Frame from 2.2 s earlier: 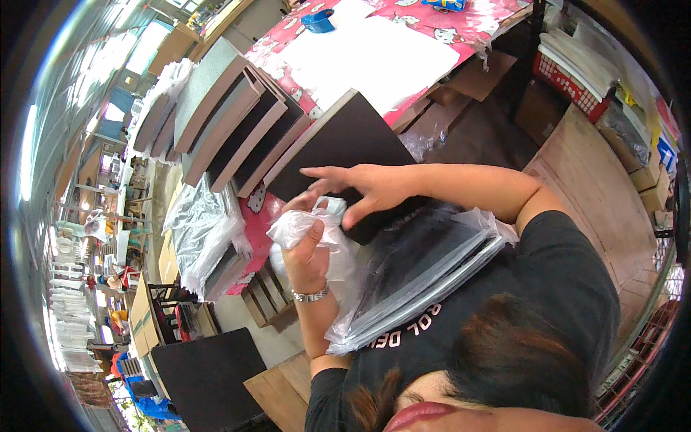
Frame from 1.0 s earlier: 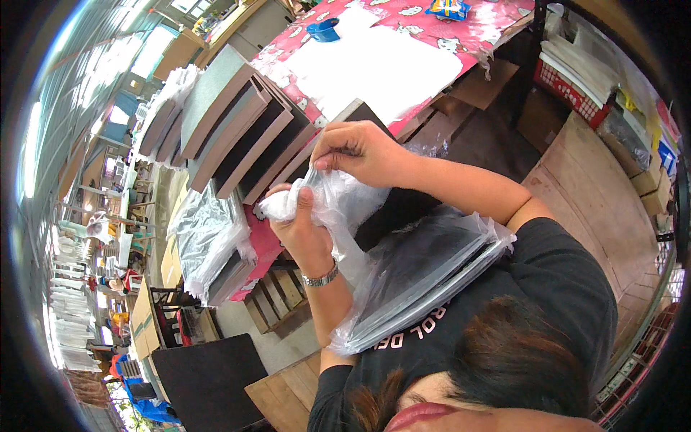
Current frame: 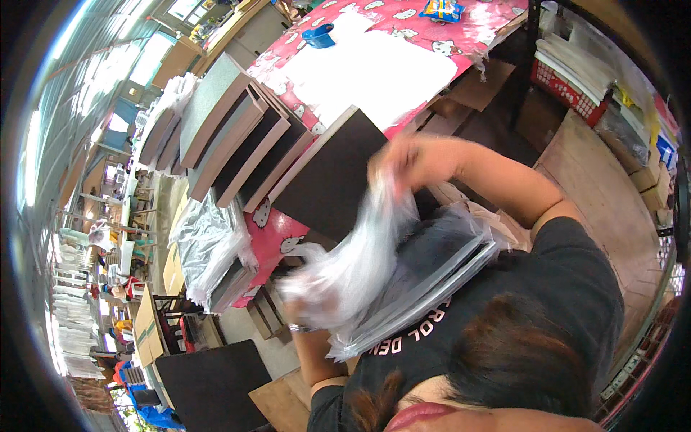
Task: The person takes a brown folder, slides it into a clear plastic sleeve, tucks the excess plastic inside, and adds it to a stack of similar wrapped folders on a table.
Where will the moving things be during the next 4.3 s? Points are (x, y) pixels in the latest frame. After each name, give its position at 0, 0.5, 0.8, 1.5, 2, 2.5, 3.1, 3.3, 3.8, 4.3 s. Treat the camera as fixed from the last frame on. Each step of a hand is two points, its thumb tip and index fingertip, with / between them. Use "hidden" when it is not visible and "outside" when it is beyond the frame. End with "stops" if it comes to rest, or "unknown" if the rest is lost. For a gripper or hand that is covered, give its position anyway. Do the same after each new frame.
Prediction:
bunch of clear plastic sleeves: (351, 259) (372, 236) (379, 218) (342, 207) (336, 265) (322, 267) (308, 269) (329, 234) (347, 242) (360, 245)
dark folder with white back: (337, 178) (337, 178) (337, 178) (364, 185) (379, 215) (384, 240) (403, 270) stops
left hand: (324, 308)/(335, 288) (319, 304)/(336, 284) (345, 285)/(353, 265) (297, 230)/(273, 214) (295, 275)/(286, 265) (358, 270)/(357, 270) (292, 264)/(276, 248) (321, 228)/(300, 199) (334, 242)/(321, 240) (316, 288)/(320, 263)
right hand: (398, 186)/(391, 193) (400, 180)/(392, 183) (392, 130)/(376, 128) (393, 137)/(365, 116) (418, 172)/(404, 166) (448, 204)/(441, 203) (383, 230)/(371, 217) (343, 200)/(311, 170) (342, 193)/(343, 193) (401, 198)/(398, 213)

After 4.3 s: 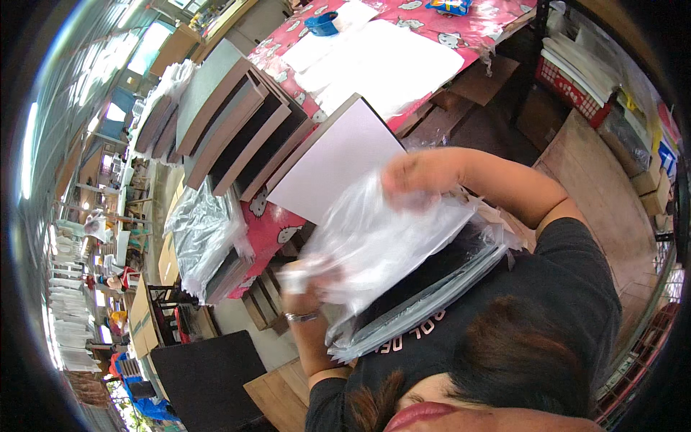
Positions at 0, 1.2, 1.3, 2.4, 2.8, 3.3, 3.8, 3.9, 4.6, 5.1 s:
bunch of clear plastic sleeves: (362, 238) (321, 184) (319, 188) (316, 268) (323, 223) (320, 223) (324, 215) (323, 215) (330, 213) (333, 218)
dark folder with white back: (337, 160) (350, 174) (348, 178) (403, 268) stops
left hand: (315, 282)/(319, 255) (277, 212)/(266, 202) (279, 214)/(267, 205) (299, 245)/(294, 243) (321, 210)/(308, 185) (302, 204)/(292, 203) (304, 195)/(292, 196) (306, 194)/(294, 197) (310, 196)/(279, 188) (316, 203)/(288, 188)
right hand: (405, 190)/(401, 205) (374, 115)/(357, 99) (376, 120)/(361, 105) (419, 238)/(400, 243) (346, 209)/(315, 162) (316, 179)/(317, 169) (315, 179)/(318, 174) (318, 176)/(321, 173) (316, 152)/(324, 154) (324, 174)/(331, 172)

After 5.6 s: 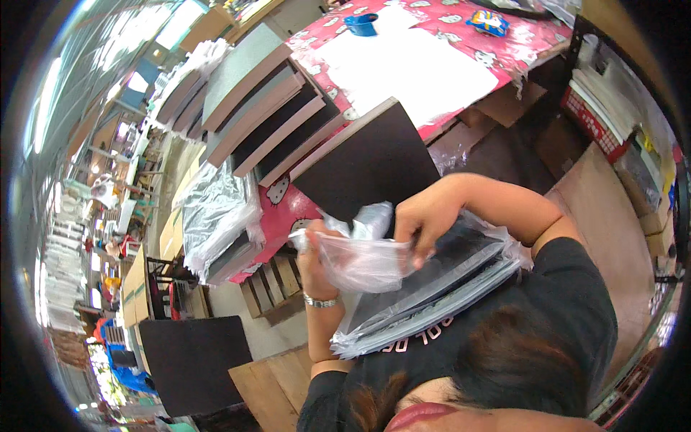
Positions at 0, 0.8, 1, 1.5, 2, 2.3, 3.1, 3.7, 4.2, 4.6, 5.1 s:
bunch of clear plastic sleeves: (356, 254) (415, 208) (346, 254) (363, 211) (367, 203) (346, 251) (317, 265) (352, 210) (372, 226) (404, 229) (352, 231)
dark folder with white back: (367, 167) (367, 167) (367, 167) (367, 167) (390, 188) (395, 212) (411, 262) (417, 234) stops
left hand: (307, 240)/(326, 246) (387, 284)/(385, 263) (305, 276)/(326, 257) (301, 232)/(310, 215) (313, 232)/(303, 216) (303, 242)/(307, 239) (294, 234)/(290, 228) (340, 202)/(332, 182) (364, 222)/(353, 218) (346, 269)/(351, 253) (319, 252)/(332, 246)
right hand: (420, 270)/(413, 271) (440, 145)/(433, 143) (443, 209)/(441, 208) (453, 137)/(412, 102) (434, 142)/(417, 128) (447, 161)/(433, 150) (432, 242)/(423, 242) (362, 176)/(342, 148) (365, 188)/(372, 192) (415, 186)/(413, 198) (427, 186)/(419, 184)

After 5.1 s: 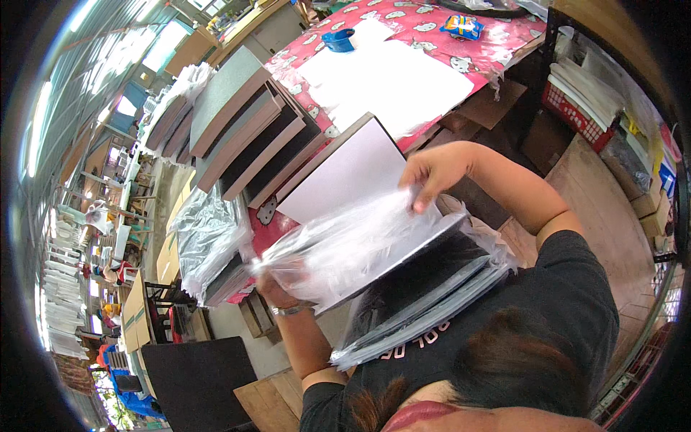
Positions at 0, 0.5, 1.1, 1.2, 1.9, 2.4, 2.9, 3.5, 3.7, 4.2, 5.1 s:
bunch of clear plastic sleeves: (340, 246) (331, 191) (358, 244) (352, 244) (299, 249) (330, 229) (329, 215) (328, 276) (363, 234) (338, 249) (346, 211)
dark folder with white back: (345, 173) (353, 192) (370, 234) (374, 239) (414, 274) stops
dark folder with white back: hidden hidden (348, 180) (348, 180) (348, 180) (348, 180) (348, 180) (348, 180) (348, 180) (348, 180) (370, 196)
left hand: (310, 268)/(323, 262) (284, 219)/(274, 208) (332, 255)/(332, 254) (346, 259)/(345, 258) (301, 236)/(292, 225) (325, 214)/(312, 196) (316, 196)/(312, 194) (297, 298)/(304, 274) (317, 295)/(323, 268) (292, 277)/(303, 257) (297, 245)/(291, 230)
right hand: (409, 197)/(401, 196) (396, 139)/(372, 116) (437, 192)/(425, 186) (443, 202)/(433, 198) (399, 244)/(388, 230) (335, 193)/(331, 186) (321, 170)/(329, 170) (393, 210)/(387, 209) (380, 154)/(375, 167) (396, 187)/(376, 183) (401, 142)/(386, 125)

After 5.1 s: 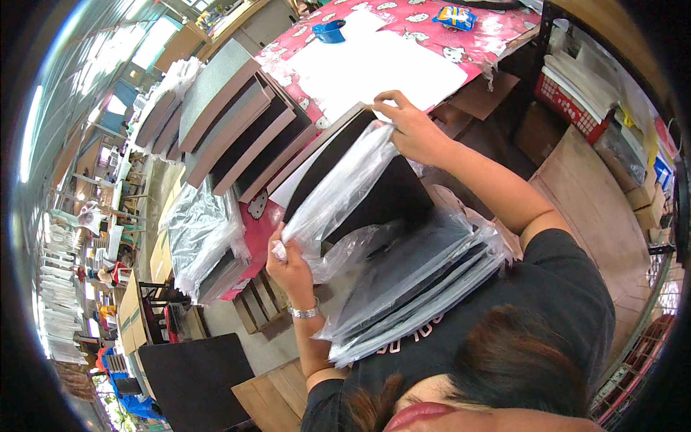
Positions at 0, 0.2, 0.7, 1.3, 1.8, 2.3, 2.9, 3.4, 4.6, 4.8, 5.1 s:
bunch of clear plastic sleeves: (337, 205) (337, 203) (341, 222) (313, 243) (292, 260) (324, 220) (349, 233) (340, 230) (326, 181) (332, 189) (330, 221)
dark folder with white back: (362, 189) (364, 199) (375, 207) (385, 235) stops
dark folder with white back: hidden (352, 183) (352, 183) (352, 183) (352, 183) (352, 183) (352, 183) (352, 183) (349, 188) (348, 195) (346, 205)
left hand: (288, 241)/(281, 227) (287, 240)/(292, 247) (296, 248)/(295, 248) (336, 273)/(333, 270) (302, 236)/(291, 223) (320, 207)/(299, 189) (310, 254)/(310, 246) (302, 252)/(309, 242) (274, 213)/(267, 205) (278, 227)/(276, 224) (304, 243)/(309, 242)
right hand: (391, 133)/(375, 116) (393, 121)/(379, 113) (396, 139)/(383, 142) (442, 196)/(436, 195) (380, 232)/(367, 212) (327, 189)/(327, 186) (378, 153)/(374, 167) (389, 159)/(382, 160) (379, 127)/(363, 112) (381, 136)/(375, 130) (409, 159)/(397, 152)

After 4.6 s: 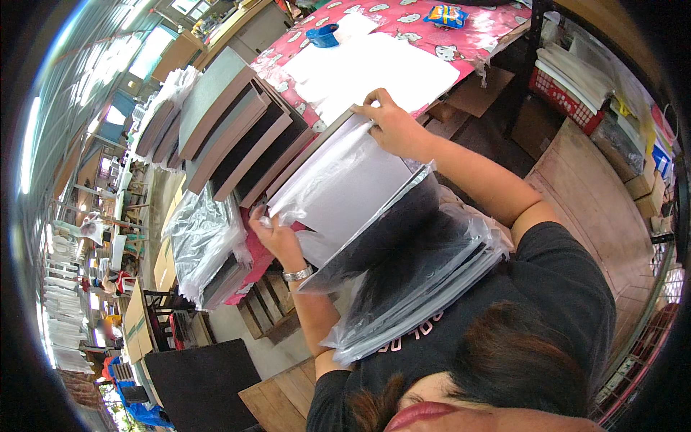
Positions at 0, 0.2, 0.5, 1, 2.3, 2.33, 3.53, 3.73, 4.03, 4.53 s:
bunch of clear plastic sleeves: (324, 184) (330, 191) (330, 222) hidden (327, 210) (327, 210) (381, 213) (333, 271) (325, 247) (330, 183)
dark folder with white back: (345, 189) (344, 195) (344, 206) (386, 260) stops
left hand: (275, 216)/(267, 209) (279, 229)/(276, 227) (305, 245)/(310, 244) (328, 266)/(329, 265) (311, 188)/(306, 192) (310, 186)/(305, 192) (349, 288)/(355, 274) (295, 294)/(321, 286) (258, 278)/(282, 242) (277, 223)/(272, 209)
right hand: (374, 128)/(358, 114) (377, 137)/(370, 132) (406, 158)/(394, 152) (429, 187)/(424, 185) (319, 171)/(328, 174) (319, 170)/(329, 173) (386, 143)/(385, 161) (404, 221)/(388, 220) (405, 223)/(400, 223) (380, 129)/(358, 109)

